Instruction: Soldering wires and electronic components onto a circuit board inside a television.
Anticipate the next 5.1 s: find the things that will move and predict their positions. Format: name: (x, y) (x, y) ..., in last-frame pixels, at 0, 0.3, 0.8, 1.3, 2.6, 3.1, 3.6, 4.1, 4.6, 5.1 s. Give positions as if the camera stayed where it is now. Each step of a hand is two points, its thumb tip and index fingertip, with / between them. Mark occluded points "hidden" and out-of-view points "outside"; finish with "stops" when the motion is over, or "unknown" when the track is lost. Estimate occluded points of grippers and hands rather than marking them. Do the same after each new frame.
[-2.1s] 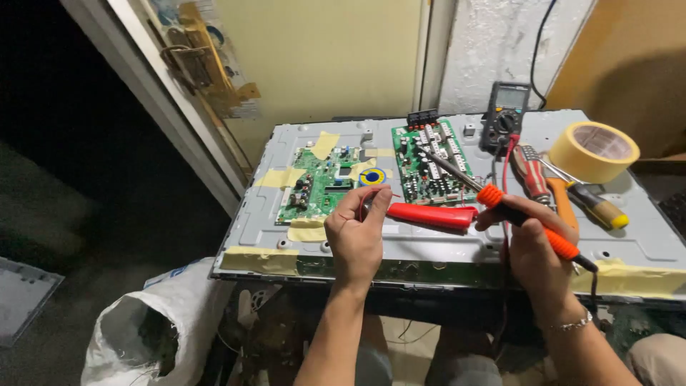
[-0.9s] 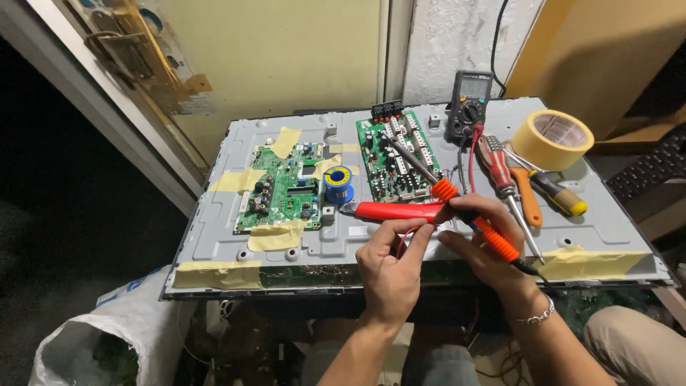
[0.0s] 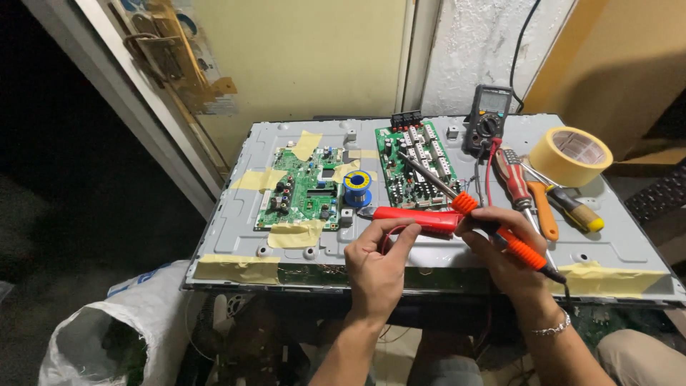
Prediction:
orange soldering iron: (477, 213) (477, 216) (461, 223) (456, 227) (452, 229) (454, 227) (469, 217) (430, 138) (397, 142) (530, 149)
thin red wire: (390, 234) (326, 216) (327, 220) (329, 220) (331, 217) (330, 218) (265, 206) (281, 160) (289, 164) (287, 166)
left hand: (415, 227)/(413, 219) (341, 207)/(339, 205) (344, 210)/(342, 209) (347, 210)/(344, 208) (348, 209)/(345, 207) (346, 209)/(343, 207) (281, 197)/(281, 194) (299, 162)/(296, 167) (301, 164)/(299, 168) (295, 170)/(295, 173)
right hand: (467, 236)/(478, 214) (504, 228)/(480, 200) (480, 229)/(465, 214) (474, 232)/(461, 219) (469, 235)/(457, 220) (470, 232)/(458, 219) (491, 218)/(470, 211) (447, 138)/(430, 130) (410, 134)/(396, 134) (544, 146)/(533, 147)

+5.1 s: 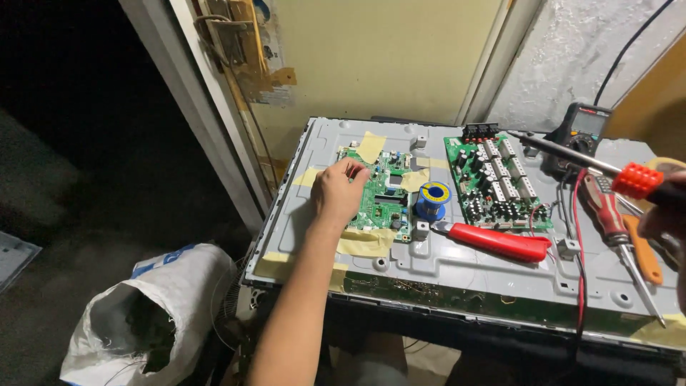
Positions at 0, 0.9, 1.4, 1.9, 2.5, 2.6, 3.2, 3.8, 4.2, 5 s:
orange soldering iron: (648, 186) outside outside outside (481, 191) (470, 197) (452, 207) (443, 210) stops
thin red wire: (357, 172) (352, 166) (341, 169) (346, 171) (351, 170) stops
right hand: (672, 184)/(649, 183) outside unknown

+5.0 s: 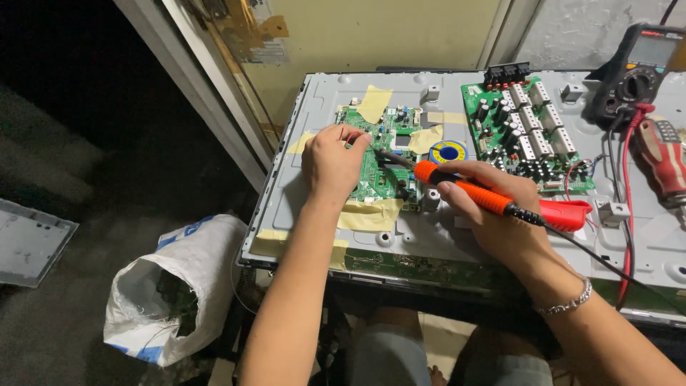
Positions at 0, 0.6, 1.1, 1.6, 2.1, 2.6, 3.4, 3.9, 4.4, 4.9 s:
orange soldering iron: (444, 179) (443, 179) (446, 179) (455, 176) (467, 174) (467, 176) (470, 173) stops
thin red wire: (349, 135) (350, 137) (349, 136) (351, 135) (351, 137) (349, 136) (342, 128) (339, 119) (343, 126) (354, 128)
left hand: (366, 141)/(363, 143) (367, 142)/(365, 145) (366, 142)/(364, 145) (365, 142)/(364, 145) (366, 140)/(364, 147) (366, 140)/(364, 148) (339, 131)/(339, 123) (318, 122)/(328, 113) (333, 119)/(350, 100) (320, 132)/(356, 124)
right hand: (444, 184)/(440, 165) (444, 186)/(440, 164) (446, 185)/(442, 164) (457, 179)/(455, 161) (474, 182)/(473, 166) (474, 185)/(473, 167) (476, 182)/(476, 165) (477, 182)/(475, 166) (477, 182)/(475, 165) (481, 181)/(482, 163)

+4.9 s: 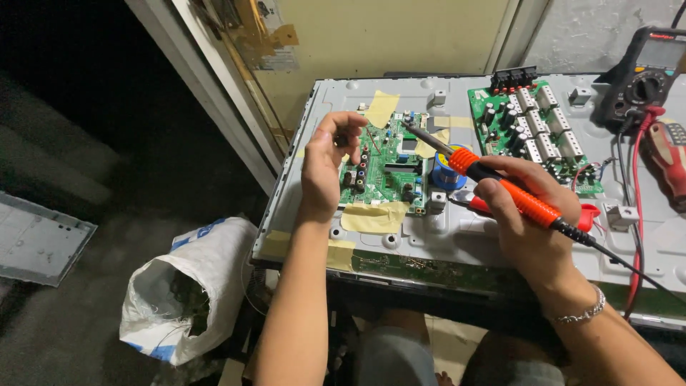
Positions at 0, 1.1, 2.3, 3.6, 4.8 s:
orange soldering iron: (480, 173) (484, 171) (489, 181) (467, 202) (461, 204)
thin red wire: (362, 131) (376, 148) stops
left hand: (329, 134)/(365, 126) (377, 150)/(381, 147) (368, 158)/(377, 162) (362, 175)/(366, 179) (369, 176)/(367, 180)
right hand: (488, 181)/(489, 164) (493, 180)/(495, 163) (506, 181)/(498, 172) (475, 200)/(466, 193) (468, 201)/(462, 190)

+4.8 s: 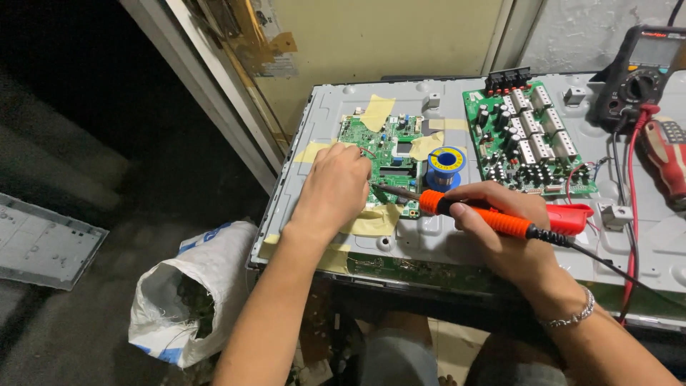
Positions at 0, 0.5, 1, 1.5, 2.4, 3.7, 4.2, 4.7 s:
orange soldering iron: (450, 207) (450, 208) (452, 206) (455, 205) outside hidden outside outside
left hand: (363, 180)/(361, 184) (362, 180)/(361, 183) (361, 180)/(361, 184) (360, 180)/(362, 184) (327, 197)/(328, 173) (366, 170)/(368, 161) (592, 145)/(580, 146) (573, 159)/(567, 158)
right hand: (456, 204)/(451, 193) (456, 204)/(447, 193) (460, 206)/(454, 192) (463, 203)/(457, 188) outside unknown

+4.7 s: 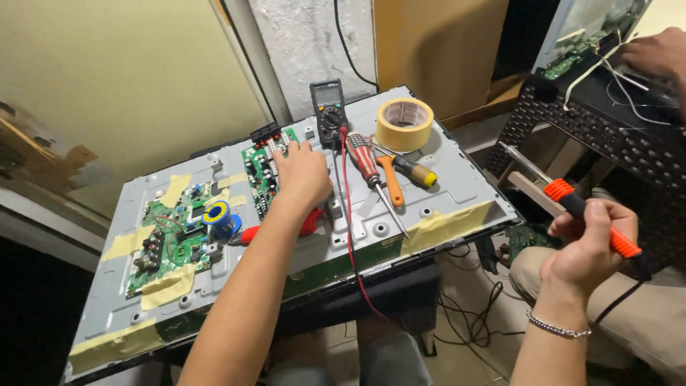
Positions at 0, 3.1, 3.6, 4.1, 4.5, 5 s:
orange soldering iron: (570, 200) (398, 115) (400, 117) (369, 118) stops
roll of yellow masking tape: (404, 123) (404, 123) (404, 123) (404, 123) (357, 145) (368, 145)
short black wire: hidden hidden hidden hidden (190, 366) (178, 377)
right hand: (596, 206)/(593, 208) (414, 120)/(416, 116) (409, 129)/(420, 118) (393, 107)/(398, 96) (370, 150)/(377, 154) (378, 142)/(379, 133)

